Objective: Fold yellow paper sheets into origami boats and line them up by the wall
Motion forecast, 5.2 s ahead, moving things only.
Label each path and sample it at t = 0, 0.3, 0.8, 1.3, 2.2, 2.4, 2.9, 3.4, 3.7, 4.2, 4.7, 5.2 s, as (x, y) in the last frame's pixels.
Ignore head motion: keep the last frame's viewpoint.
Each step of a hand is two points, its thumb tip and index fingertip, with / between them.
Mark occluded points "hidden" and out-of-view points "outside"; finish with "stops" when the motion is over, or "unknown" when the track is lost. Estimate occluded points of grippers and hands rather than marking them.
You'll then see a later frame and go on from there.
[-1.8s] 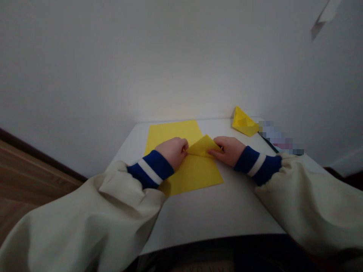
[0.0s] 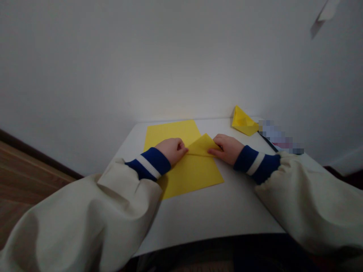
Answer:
yellow origami paper boat: (203, 147) (203, 147) (203, 147) (203, 145) (201, 149) (201, 149) (200, 150) (202, 151) (203, 150) (203, 154) (203, 156) (204, 157)
left hand: (187, 149)/(181, 152) (185, 150)/(178, 154) (179, 151)/(177, 153) (196, 149)/(186, 153) (194, 150)/(192, 139) (194, 151)/(195, 140) (192, 149)/(195, 141) (199, 155)/(203, 143) (203, 155)/(204, 143) (198, 160)/(201, 145) (195, 159)/(200, 147) (194, 160)/(200, 148)
right hand: (208, 151)/(213, 152) (208, 151)/(214, 152) (208, 151)/(214, 152) (206, 149)/(213, 151) (206, 151)/(209, 147) (206, 151)/(208, 146) (205, 151)/(206, 145) (202, 153)/(205, 146) (199, 156)/(205, 147) (209, 159)/(212, 151) (216, 159)/(223, 158) (220, 161)/(226, 157)

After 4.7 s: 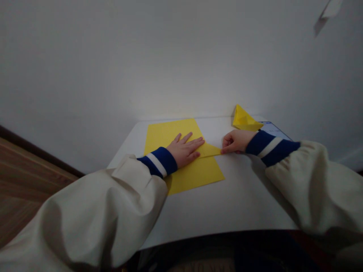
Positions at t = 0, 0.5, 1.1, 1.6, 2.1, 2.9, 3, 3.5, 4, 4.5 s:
yellow origami paper boat: (207, 150) (208, 151) (207, 146) (207, 148) (206, 148) (208, 133) (208, 132) (204, 125) (203, 127) (206, 130)
left hand: (199, 153)/(204, 141) (198, 154)/(204, 142) (203, 152)/(206, 140) (197, 152)/(203, 140) (196, 153)/(202, 143) (199, 137)/(201, 127) (200, 138)/(202, 126) (207, 144)/(202, 114) (211, 146)/(208, 117) (208, 144)/(208, 116)
right hand: (220, 153)/(227, 152) (224, 155)/(231, 151) (208, 152)/(218, 144) (210, 153)/(217, 144) (214, 154)/(218, 147) (210, 137)/(212, 125) (210, 135)/(212, 122) (207, 141)/(206, 121) (205, 142)/(203, 120) (211, 140)/(205, 119)

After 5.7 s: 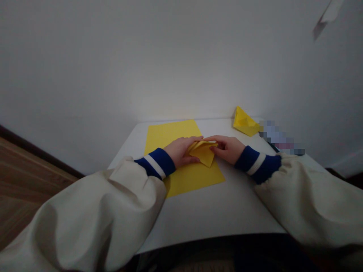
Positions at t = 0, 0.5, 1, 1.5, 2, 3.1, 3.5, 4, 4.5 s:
yellow origami paper boat: (204, 151) (205, 155) (206, 155) (205, 154) (205, 153) (201, 136) (204, 139) (207, 141) (204, 142)
left hand: (199, 160)/(203, 140) (198, 163)/(204, 148) (199, 162)/(205, 150) (198, 153)/(203, 147) (198, 153)/(204, 142) (200, 145)/(193, 125) (202, 149)/(203, 144) (203, 143)/(204, 139) (201, 140)/(206, 140)
right hand: (212, 148)/(204, 142) (214, 150)/(203, 147) (207, 156)/(206, 151) (205, 160)/(207, 152) (203, 161)/(208, 150) (207, 143)/(211, 129) (204, 151)/(205, 143) (208, 147)/(209, 147) (207, 145)/(206, 146)

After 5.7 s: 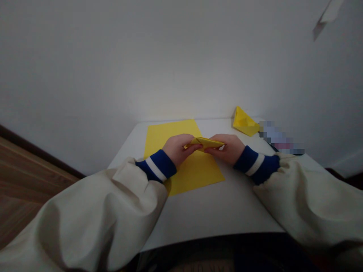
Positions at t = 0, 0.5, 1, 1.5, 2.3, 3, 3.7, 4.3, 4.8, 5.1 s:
yellow origami paper boat: (205, 143) (203, 140) (205, 136) (205, 133) (202, 142) (198, 142) (200, 143) (201, 137) stops
left hand: (201, 144)/(197, 147) (202, 148)/(198, 147) (200, 145)/(199, 151) (196, 137)/(196, 143) (199, 141)/(201, 138) (201, 146)/(203, 141) (200, 144)/(202, 145) (198, 139)/(199, 141) (196, 138)/(201, 134) (194, 136)/(198, 135)
right hand: (205, 149)/(204, 147) (205, 149)/(203, 146) (206, 147)/(208, 146) (206, 147)/(205, 137) (210, 139)/(208, 139) (206, 142)/(204, 141) (205, 144)/(203, 143) (209, 143)/(206, 141) (210, 139)/(209, 139) (212, 136)/(211, 137)

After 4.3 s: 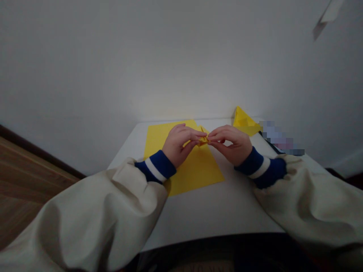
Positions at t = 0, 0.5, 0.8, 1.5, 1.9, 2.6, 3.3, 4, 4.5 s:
yellow origami paper boat: (202, 138) (201, 137) (203, 137) (203, 141) (202, 143) (203, 142) (202, 146) (203, 148) (205, 149)
left hand: (200, 140)/(201, 142) (198, 139)/(202, 135) (196, 137)/(199, 136) (187, 136)/(192, 136) (185, 139)/(190, 138) (189, 142)/(185, 139) (185, 139)/(178, 143) (188, 138)/(183, 138) (198, 150)/(196, 143)
right hand: (210, 144)/(208, 142) (212, 140)/(211, 140) (214, 137)/(213, 138) (216, 134)/(219, 134) (219, 136)/(213, 134) (217, 142)/(223, 142) (217, 141)/(225, 144) (217, 142)/(220, 143) (213, 148)/(212, 145)

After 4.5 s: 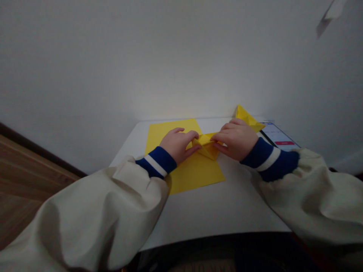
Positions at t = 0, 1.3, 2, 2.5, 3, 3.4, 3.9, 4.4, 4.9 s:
left hand: (200, 146)/(196, 139) (190, 136)/(190, 135) (188, 136)/(181, 140) (188, 140)/(181, 142) (198, 146)/(204, 141) (200, 147)/(205, 142) (203, 145)/(206, 142) (203, 150)/(203, 134) (193, 150)/(197, 138)
right hand: (214, 143)/(213, 141) (212, 141)/(215, 134) (216, 137)/(218, 139) (213, 142)/(217, 141) (214, 141)/(216, 140) (208, 146)/(210, 139) (205, 148)/(209, 138) (205, 151)/(209, 139) (214, 153)/(216, 140)

